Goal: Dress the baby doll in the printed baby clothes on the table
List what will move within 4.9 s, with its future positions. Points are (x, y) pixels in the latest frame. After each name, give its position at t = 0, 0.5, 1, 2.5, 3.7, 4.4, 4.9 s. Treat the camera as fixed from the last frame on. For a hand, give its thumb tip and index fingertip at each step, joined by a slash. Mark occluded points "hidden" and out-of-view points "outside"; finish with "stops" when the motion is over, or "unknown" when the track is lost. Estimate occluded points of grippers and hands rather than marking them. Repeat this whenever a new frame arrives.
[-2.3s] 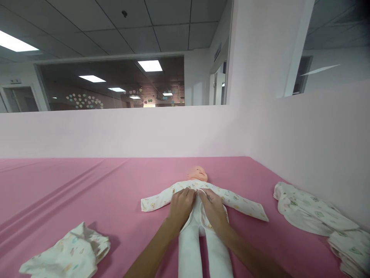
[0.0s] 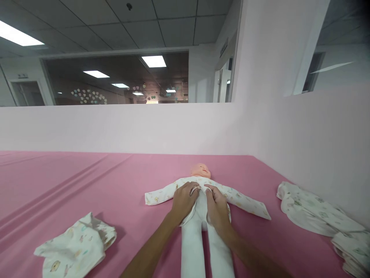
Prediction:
right hand: (209, 190)/(203, 187) (208, 190)/(202, 188) (203, 191)/(197, 188) (201, 195)/(199, 187) (207, 187)/(203, 190) (203, 191)/(198, 191) (201, 195)/(196, 188)

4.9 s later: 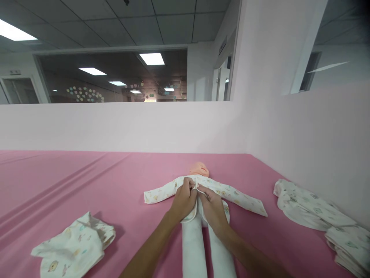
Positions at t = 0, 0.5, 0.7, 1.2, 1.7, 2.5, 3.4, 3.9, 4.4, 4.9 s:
left hand: (193, 189)/(195, 187) (193, 186)/(194, 182) (195, 186)/(194, 185) (194, 186)/(195, 185) (199, 203)/(199, 204) (196, 190)/(198, 194) (198, 200)/(202, 204) (197, 200)/(203, 200) (199, 204)/(206, 206) (201, 202)/(207, 203)

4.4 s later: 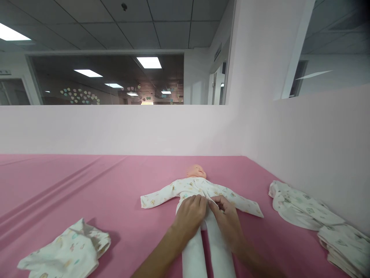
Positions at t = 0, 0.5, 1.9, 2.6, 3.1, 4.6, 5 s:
left hand: (197, 207)/(204, 209) (199, 206)/(205, 206) (204, 200)/(205, 204) (202, 201)/(203, 207) (203, 199)/(203, 203) (202, 199)/(202, 201) (199, 199)/(203, 199)
right hand: (209, 201)/(207, 204) (208, 203)/(204, 204) (208, 204)/(205, 208) (207, 205)/(206, 216) (209, 204)/(206, 203) (206, 205)/(203, 205) (204, 208)/(203, 200)

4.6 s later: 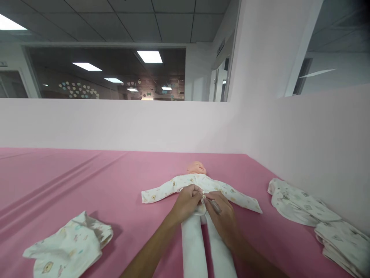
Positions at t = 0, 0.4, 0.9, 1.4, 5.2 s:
white printed baby shirt: (199, 181) (199, 182) (198, 183) (197, 183) (245, 174)
white printed baby pants: (71, 246) (71, 246) (71, 246) (71, 246) (219, 188)
left hand: (202, 194)/(203, 196) (199, 194)/(204, 195) (199, 197)/(203, 198) (198, 197)/(203, 197) (176, 145)/(171, 153)
right hand: (207, 200)/(204, 200) (205, 202)/(203, 195) (206, 202)/(203, 198) (205, 205)/(203, 199) (222, 149)/(217, 153)

